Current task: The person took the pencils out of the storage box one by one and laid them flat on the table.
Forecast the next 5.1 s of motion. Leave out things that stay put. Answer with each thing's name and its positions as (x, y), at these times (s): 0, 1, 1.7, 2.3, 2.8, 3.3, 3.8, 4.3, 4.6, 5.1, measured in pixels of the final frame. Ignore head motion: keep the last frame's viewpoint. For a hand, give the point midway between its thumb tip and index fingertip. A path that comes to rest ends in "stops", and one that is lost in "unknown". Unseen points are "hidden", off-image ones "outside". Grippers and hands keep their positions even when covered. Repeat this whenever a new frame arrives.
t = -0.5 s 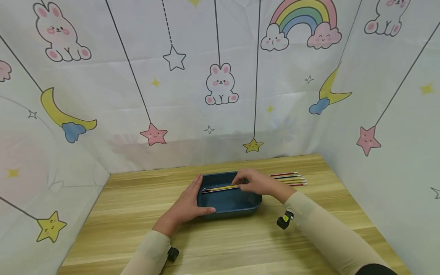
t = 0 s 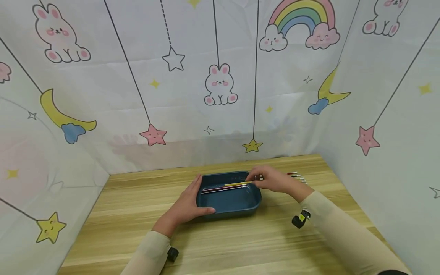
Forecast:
yellow pencil: (247, 183) (272, 179) (281, 180) (284, 184) (285, 188) stops
right hand: (245, 182) (269, 178) (276, 178) (279, 184) (280, 187) (279, 187) (278, 187) (279, 186) (277, 184) (267, 180)

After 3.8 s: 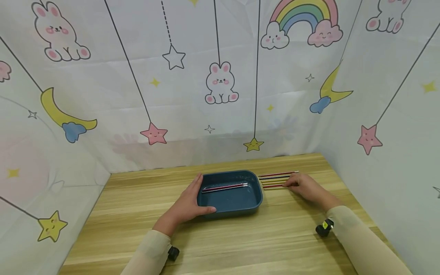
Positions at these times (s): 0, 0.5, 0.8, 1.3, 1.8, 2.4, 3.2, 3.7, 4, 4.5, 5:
right hand: (280, 186) (280, 186) (279, 183) (268, 180) (248, 180) (230, 184) (222, 187) stops

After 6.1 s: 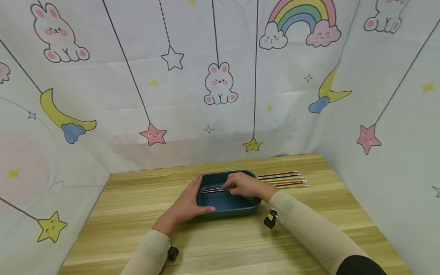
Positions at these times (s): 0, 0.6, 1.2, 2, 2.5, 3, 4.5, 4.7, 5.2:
dark blue pencil: (225, 190) (227, 187) (240, 183) (257, 181) (265, 183) (274, 182) (289, 189) stops
right hand: (221, 190) (228, 186) (240, 183) (257, 181) (266, 182) (274, 182) (287, 187) stops

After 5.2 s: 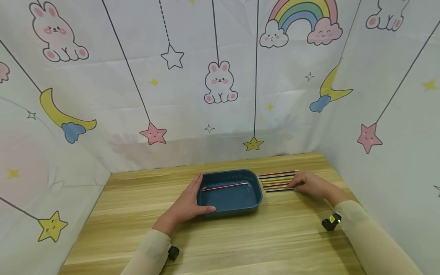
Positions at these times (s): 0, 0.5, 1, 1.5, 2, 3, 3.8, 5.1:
right hand: (284, 188) (284, 187) (283, 186) (276, 180) (248, 179) (228, 185) (226, 188) (223, 193)

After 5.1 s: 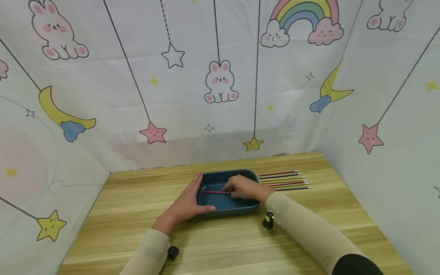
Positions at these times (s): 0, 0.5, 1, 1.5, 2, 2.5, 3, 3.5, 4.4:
red pencil: (225, 192) (226, 191) (226, 186) (230, 183) (239, 182) (249, 181) (259, 181) (270, 182) (285, 184)
right hand: (223, 193) (223, 191) (227, 187) (233, 183) (242, 181) (251, 180) (261, 180) (271, 180) (284, 184)

